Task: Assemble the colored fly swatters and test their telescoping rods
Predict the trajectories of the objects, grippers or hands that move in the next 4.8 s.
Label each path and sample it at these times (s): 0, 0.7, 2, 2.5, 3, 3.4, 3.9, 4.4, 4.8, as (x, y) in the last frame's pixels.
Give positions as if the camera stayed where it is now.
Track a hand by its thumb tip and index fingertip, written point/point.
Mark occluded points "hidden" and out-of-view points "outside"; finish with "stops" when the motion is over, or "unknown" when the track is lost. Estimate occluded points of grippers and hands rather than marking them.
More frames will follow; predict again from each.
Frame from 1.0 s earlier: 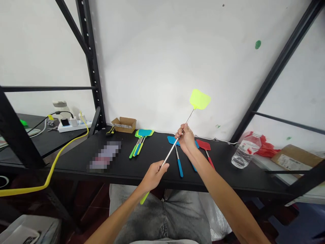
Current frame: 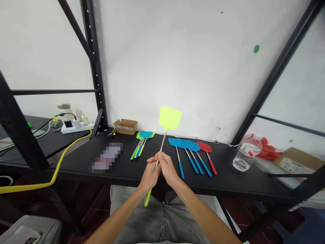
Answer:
yellow-green fly swatter: (160, 151) (168, 153) (171, 149) (172, 154) stops
blue fly swatter: (143, 143) (143, 143) (143, 143) (143, 143) (147, 141) (170, 142) (170, 151) (176, 150) (177, 149)
left hand: (164, 161)/(161, 170) (169, 165)/(166, 173) (167, 163)/(168, 158) (163, 163)/(167, 159) (143, 148)/(140, 148) (161, 151)/(162, 152) (171, 158)/(171, 164) (172, 161)/(169, 171) (172, 162)/(170, 172)
right hand: (159, 151)/(156, 160) (185, 120)/(184, 119) (168, 137)/(170, 139) (173, 142)/(177, 139) (174, 145)/(173, 144) (177, 138)/(172, 139) (172, 138)/(168, 140) (183, 130)/(180, 132) (188, 126)/(185, 128)

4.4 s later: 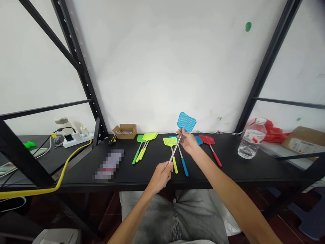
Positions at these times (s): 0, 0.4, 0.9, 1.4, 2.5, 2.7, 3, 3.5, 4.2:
blue fly swatter: (175, 150) (177, 149) (174, 150) (174, 152) (171, 161) (167, 158) (165, 163) (168, 163) (169, 162)
left hand: (173, 162)/(172, 173) (174, 163)/(173, 174) (172, 161)/(172, 174) (171, 163)/(172, 177) (171, 165)/(170, 182) (168, 161)/(168, 175) (168, 163)/(168, 177) stops
right hand: (182, 128)/(179, 130) (187, 123)/(183, 125) (174, 141)/(171, 145) (180, 126)/(178, 130) (191, 116)/(192, 119) (191, 119)/(191, 124) (179, 134)/(175, 136) (180, 128)/(174, 129) (179, 129)/(173, 131)

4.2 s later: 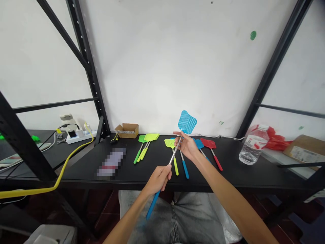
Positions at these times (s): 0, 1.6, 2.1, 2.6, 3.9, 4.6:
blue fly swatter: (171, 162) (170, 174) (165, 184) (169, 175) (173, 149) (168, 151)
left hand: (170, 164)/(169, 180) (144, 216)/(135, 235) unknown
right hand: (181, 131)/(175, 133) (206, 125)/(206, 124) (211, 124)/(211, 123) (200, 128)/(200, 126) (184, 146)/(181, 144) (193, 166)/(188, 165)

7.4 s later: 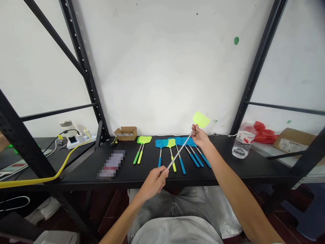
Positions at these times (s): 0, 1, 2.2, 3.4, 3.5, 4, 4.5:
yellow-green fly swatter: (175, 157) (176, 169) (180, 158) (166, 159) (163, 160) (166, 167) (167, 172)
left hand: (168, 169)/(166, 179) (169, 189)/(165, 201) (161, 192)/(158, 203) (160, 186)/(159, 196) (158, 185)/(159, 195) (158, 188)/(159, 199) (160, 190)/(161, 202)
right hand: (194, 124)/(193, 126) (197, 126)/(196, 128) (202, 118)/(200, 123) (169, 151)/(165, 159) (164, 160)/(160, 169) (182, 135)/(174, 136) (185, 131)/(182, 133)

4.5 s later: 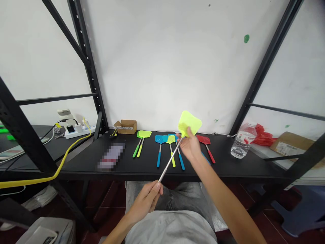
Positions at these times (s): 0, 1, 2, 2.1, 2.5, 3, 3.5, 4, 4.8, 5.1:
yellow-green fly swatter: (167, 167) (148, 147) (155, 148) stops
yellow-green fly swatter: (142, 144) (142, 144) (142, 144) (143, 143) (144, 142) (182, 144) (178, 153) (177, 149) (184, 158) (183, 158)
left hand: (159, 184)/(160, 195) (148, 159)/(147, 152) (148, 151)/(146, 147) (144, 151)/(142, 148) (145, 148)/(144, 145) (172, 153)/(175, 146) (180, 152)/(178, 162) (179, 154)/(177, 164) (184, 158)/(182, 168) (184, 159)/(183, 168)
right hand: (187, 127)/(185, 129) (161, 179)/(155, 176) (168, 220)/(161, 225) (168, 220)/(161, 225) (169, 210)/(163, 215) (193, 131)/(188, 131) (182, 138)/(179, 141) (193, 134)/(188, 135) (189, 146)/(183, 148) (191, 145)/(186, 143)

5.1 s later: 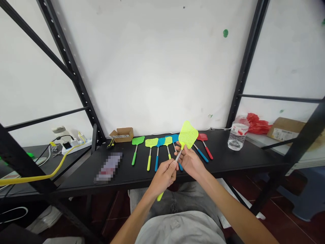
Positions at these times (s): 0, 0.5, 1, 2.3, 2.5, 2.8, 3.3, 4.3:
yellow-green fly swatter: (177, 160) (177, 160) (179, 162) (174, 163) (174, 163) (170, 165) (171, 167) (174, 166)
left hand: (177, 161)/(178, 171) (176, 164)/(174, 169) (181, 164)/(178, 172) (178, 162)/(180, 169) (177, 162)/(180, 169) (175, 163)/(175, 169) (177, 164)/(178, 172) (175, 169)/(175, 173)
right hand: (184, 146)/(179, 145) (181, 149)/(181, 147) (191, 143)/(191, 141) (184, 146)/(181, 146) (182, 150)/(180, 147) (184, 147)/(185, 145) (190, 141)/(185, 143) (195, 140)/(196, 140)

